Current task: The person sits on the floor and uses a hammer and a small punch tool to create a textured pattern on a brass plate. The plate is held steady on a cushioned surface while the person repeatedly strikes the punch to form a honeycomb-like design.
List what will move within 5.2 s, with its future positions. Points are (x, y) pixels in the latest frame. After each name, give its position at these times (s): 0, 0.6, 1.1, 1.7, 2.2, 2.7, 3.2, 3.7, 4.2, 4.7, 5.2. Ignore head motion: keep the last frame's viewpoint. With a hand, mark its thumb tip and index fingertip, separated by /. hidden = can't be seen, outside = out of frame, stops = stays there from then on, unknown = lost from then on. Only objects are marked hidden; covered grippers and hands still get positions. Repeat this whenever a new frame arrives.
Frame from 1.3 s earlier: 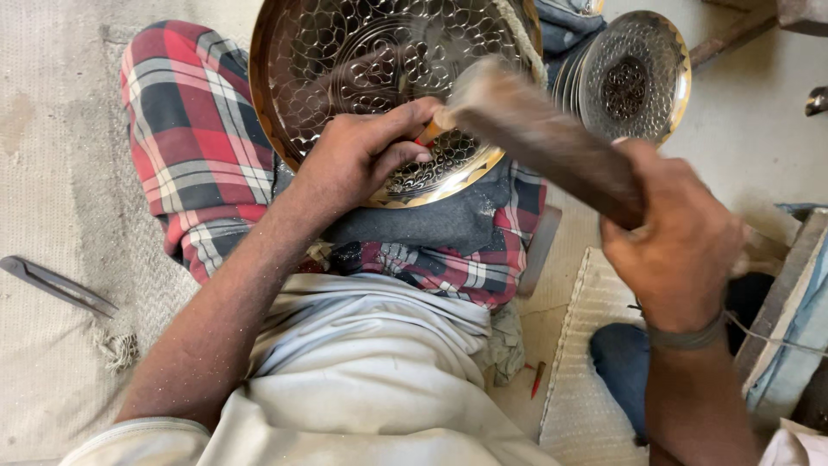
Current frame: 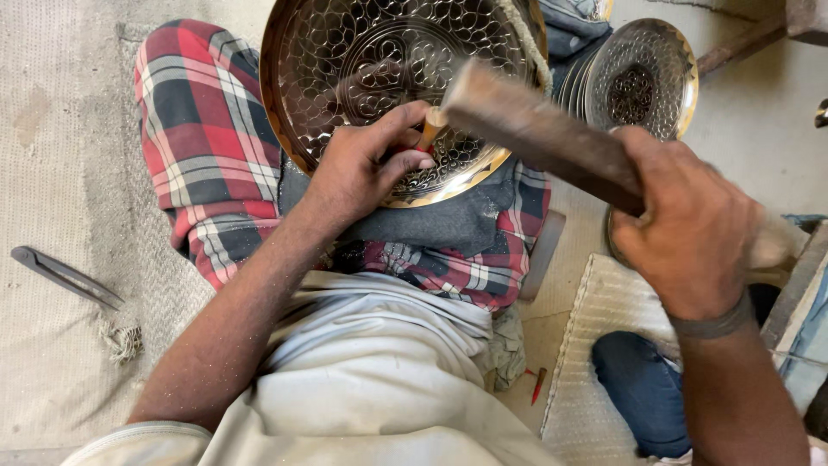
dark wooden mallet bar: (598, 162) (592, 154) (583, 169) (563, 245) (603, 260) (582, 252) (590, 255) (547, 240) (580, 127) (484, 84) (452, 116)
small orange-handled punch: (430, 133) (430, 131) (433, 134) (484, 174) (493, 179) (492, 178) (491, 183) (484, 181) (322, 151) stops
left hand: (427, 163)/(427, 109) (427, 162)/(431, 105) (425, 161)/(432, 107) (469, 182)/(512, 162) (470, 189)/(518, 169) (473, 189)/(520, 174) (467, 190)/(517, 174) (471, 182)/(517, 175) (339, 172)/(307, 136) (337, 175)/(303, 133) (339, 174)/(311, 133)
right hand: (614, 194)/(618, 128) (586, 199)/(612, 137) (596, 205)/(611, 147) (537, 271)/(572, 243) (558, 263)/(596, 247) (553, 271)/(585, 247) (551, 266)/(592, 246) (542, 263)/(577, 236) (490, 197)/(559, 133) (488, 153)/(459, 57) (495, 157)/(459, 78)

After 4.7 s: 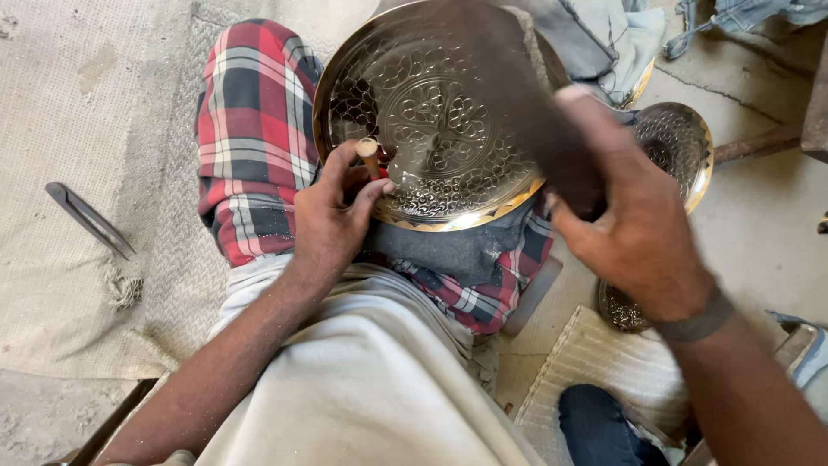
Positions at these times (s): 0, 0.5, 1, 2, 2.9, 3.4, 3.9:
dark wooden mallet bar: (556, 142) (515, 162) (540, 184) (612, 190) (558, 292) (545, 290) (551, 293)
small orange-handled punch: (373, 160) (375, 162) (379, 170) (374, 132) (482, 206) stops
left hand: (385, 187)/(364, 141) (387, 186)/(372, 143) (388, 187)/(376, 143) (398, 154)/(382, 115) (468, 220)/(510, 194) (462, 220)/(509, 203) (464, 215)/(510, 202)
right hand: (541, 203)/(544, 116) (545, 207)/(535, 132) (551, 200)/(530, 130) (575, 241)/(641, 178) (528, 315)/(573, 285) (525, 322)/(564, 291) (535, 327)/(577, 291)

